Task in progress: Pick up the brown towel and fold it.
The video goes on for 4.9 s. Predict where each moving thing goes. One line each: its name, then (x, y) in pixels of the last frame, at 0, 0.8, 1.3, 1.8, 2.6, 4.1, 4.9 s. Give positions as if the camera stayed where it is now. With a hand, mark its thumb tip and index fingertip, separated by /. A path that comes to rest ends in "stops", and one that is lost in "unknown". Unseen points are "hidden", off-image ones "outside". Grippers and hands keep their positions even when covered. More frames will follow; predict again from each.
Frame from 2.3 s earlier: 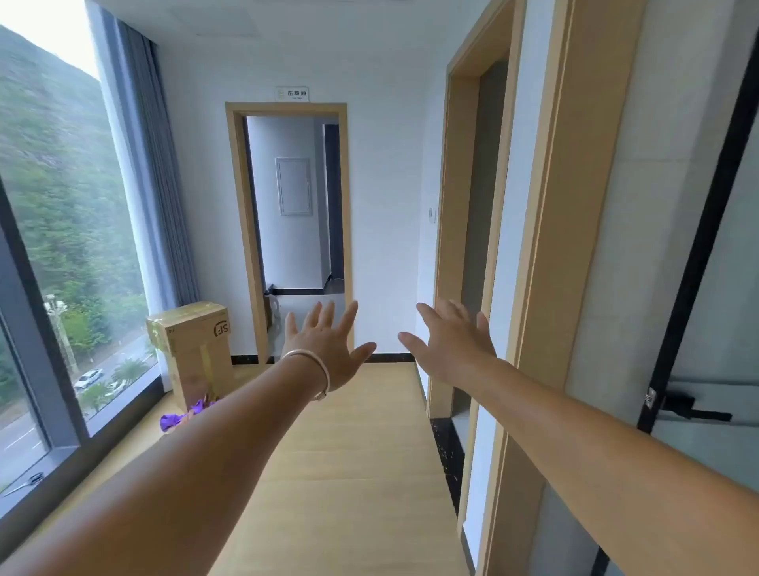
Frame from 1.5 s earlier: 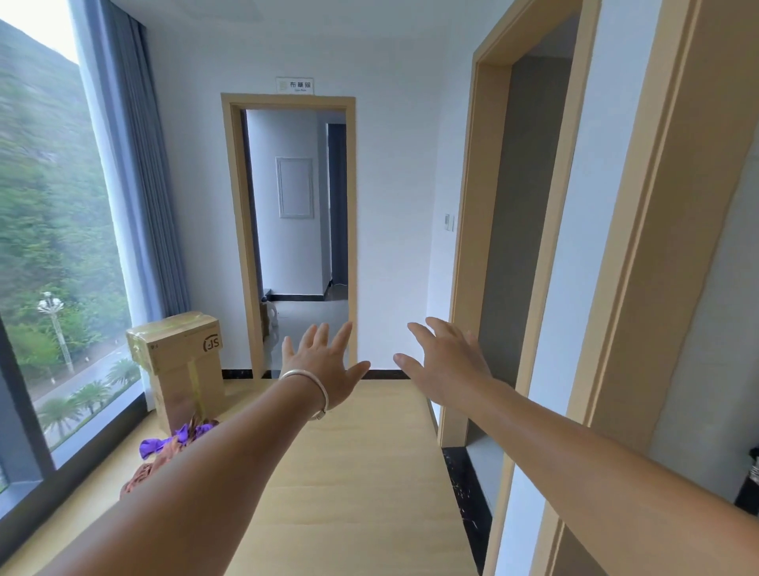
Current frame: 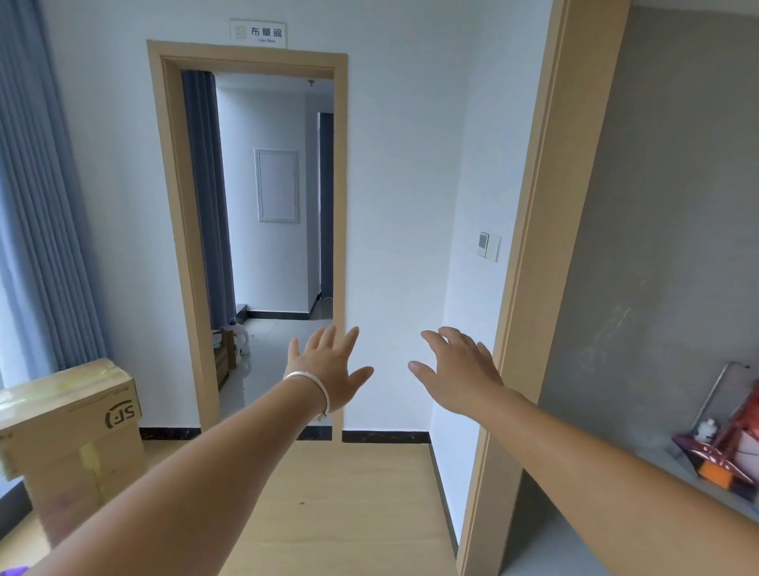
brown towel: hidden hidden hidden hidden (172, 346) (172, 346) (77, 487)
left hand: (370, 363)/(356, 322) (386, 287)/(376, 268) (368, 271)/(361, 255) (303, 262)/(291, 251) (147, 314)/(119, 307) (80, 555)/(54, 559) (39, 540)/(9, 550)
right hand: (413, 358)/(424, 330) (415, 284)/(419, 272) (389, 270)/(392, 261) (319, 260)/(319, 252) (164, 296)/(151, 290) (95, 534)/(79, 532) (60, 489)/(59, 500)

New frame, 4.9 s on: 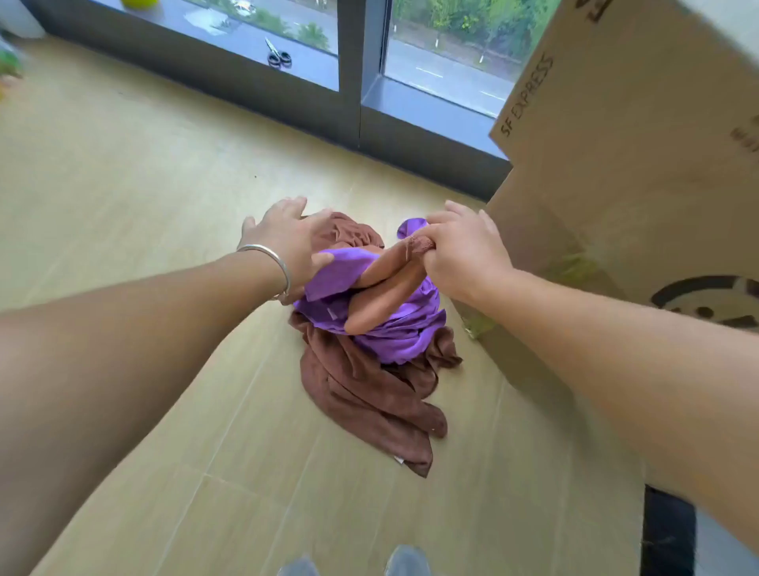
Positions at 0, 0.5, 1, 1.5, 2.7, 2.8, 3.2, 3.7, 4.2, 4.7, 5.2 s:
brown towel: (387, 285) hidden hidden hidden hidden hidden hidden outside outside (188, 543) (141, 509)

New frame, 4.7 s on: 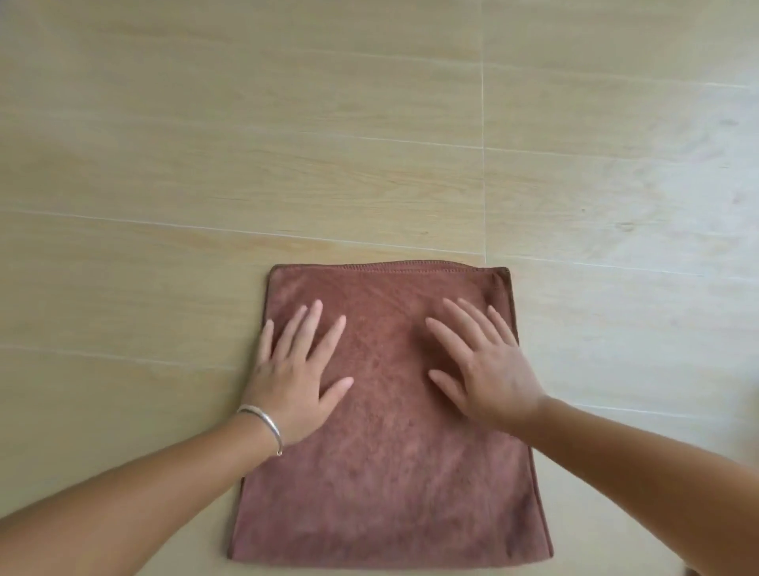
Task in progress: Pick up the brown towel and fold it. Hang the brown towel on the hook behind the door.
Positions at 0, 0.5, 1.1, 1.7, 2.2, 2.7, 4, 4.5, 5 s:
brown towel: (389, 413) (392, 314) (392, 314) (392, 319) hidden hidden hidden hidden hidden
left hand: (347, 377)/(336, 316) (367, 288)/(358, 241) (326, 459)/(341, 392) (278, 444)/(307, 398) unknown
right hand: (435, 368)/(433, 321) (429, 292)/(434, 250) (445, 447)/(433, 388) (486, 454)/(462, 408) unknown

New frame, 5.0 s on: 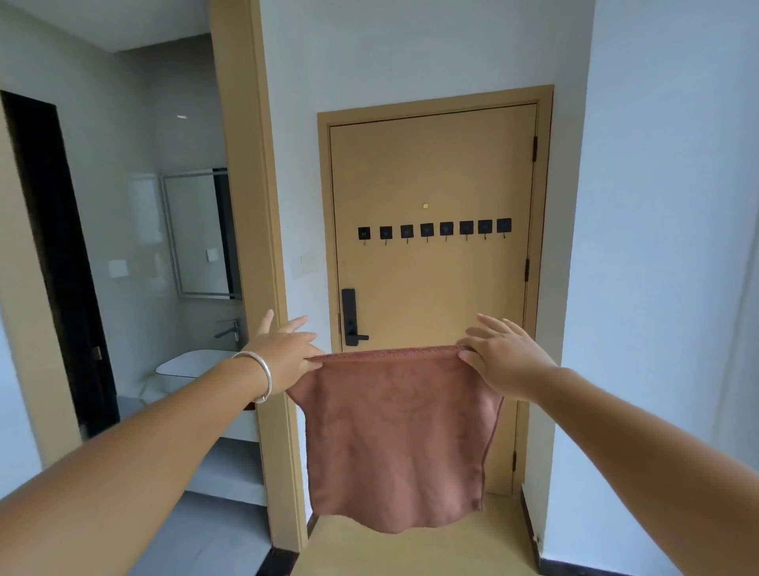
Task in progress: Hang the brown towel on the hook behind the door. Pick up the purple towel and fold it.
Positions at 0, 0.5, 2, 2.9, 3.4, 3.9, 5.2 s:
brown towel: (397, 433) (371, 376) (368, 301) (360, 262) (361, 266) (362, 270) (361, 250)
left hand: (320, 355)/(328, 355) (322, 315)/(330, 315) (343, 275)/(346, 275) (339, 237)/(344, 234) (339, 245)/(352, 236) (347, 256)/(355, 251) (412, 238)/(414, 226)
right hand: (460, 347)/(453, 340) (409, 309)/(410, 309) (390, 272)/(389, 272) (381, 234)/(377, 231) (375, 242)/(369, 238) (375, 251)/(371, 244) (423, 242)/(428, 230)

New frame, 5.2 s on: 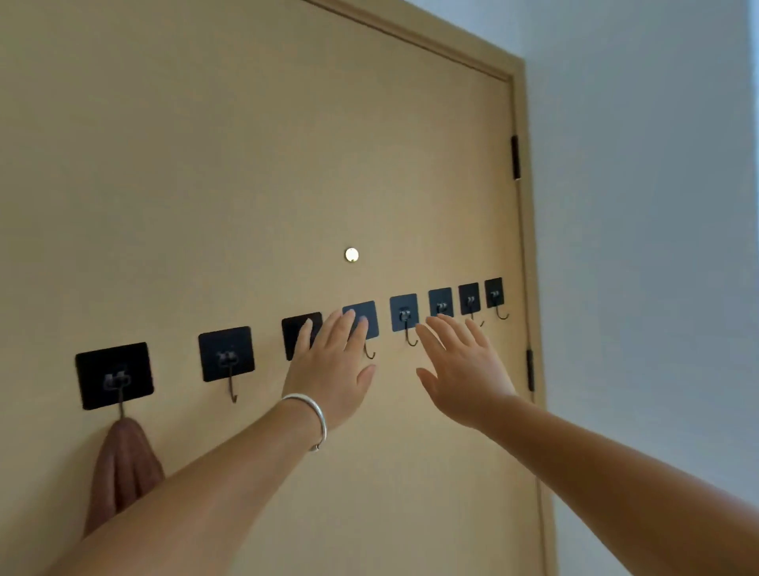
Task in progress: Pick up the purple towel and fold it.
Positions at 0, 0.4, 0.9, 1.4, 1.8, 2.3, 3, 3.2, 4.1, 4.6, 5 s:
left hand: (372, 359)/(362, 314) (626, 404)/(602, 345) unknown
right hand: (418, 366)/(422, 323) (741, 427)/(748, 363) unknown

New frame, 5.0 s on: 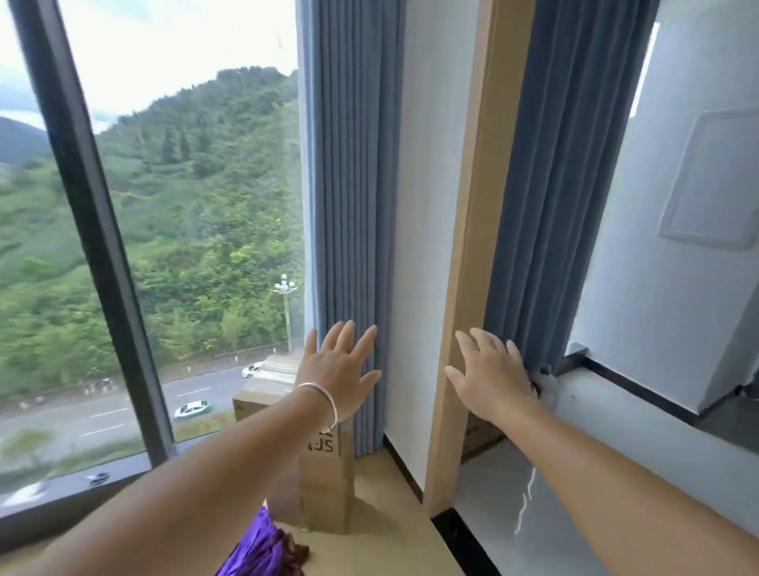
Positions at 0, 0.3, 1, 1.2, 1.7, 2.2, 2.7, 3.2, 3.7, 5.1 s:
purple towel: (253, 551) (253, 551) (253, 551) (253, 551) (253, 551) (253, 551) (225, 572) (226, 548) (177, 534) outside
left hand: (379, 365)/(372, 320) (293, 352)/(279, 314) (177, 361)/(162, 335) (170, 387)/(155, 365) (183, 498)/(169, 483) (217, 570)/(203, 557) outside/(219, 569) (199, 541)/(191, 521) (151, 501)/(141, 486) outside
right hand: (447, 363)/(460, 329) (347, 331)/(353, 300) (217, 342)/(216, 319) (208, 372)/(206, 351) (218, 488)/(215, 470) (235, 560)/(229, 541) (242, 565)/(236, 551) (223, 514)/(231, 509) (182, 475)/(193, 463) outside

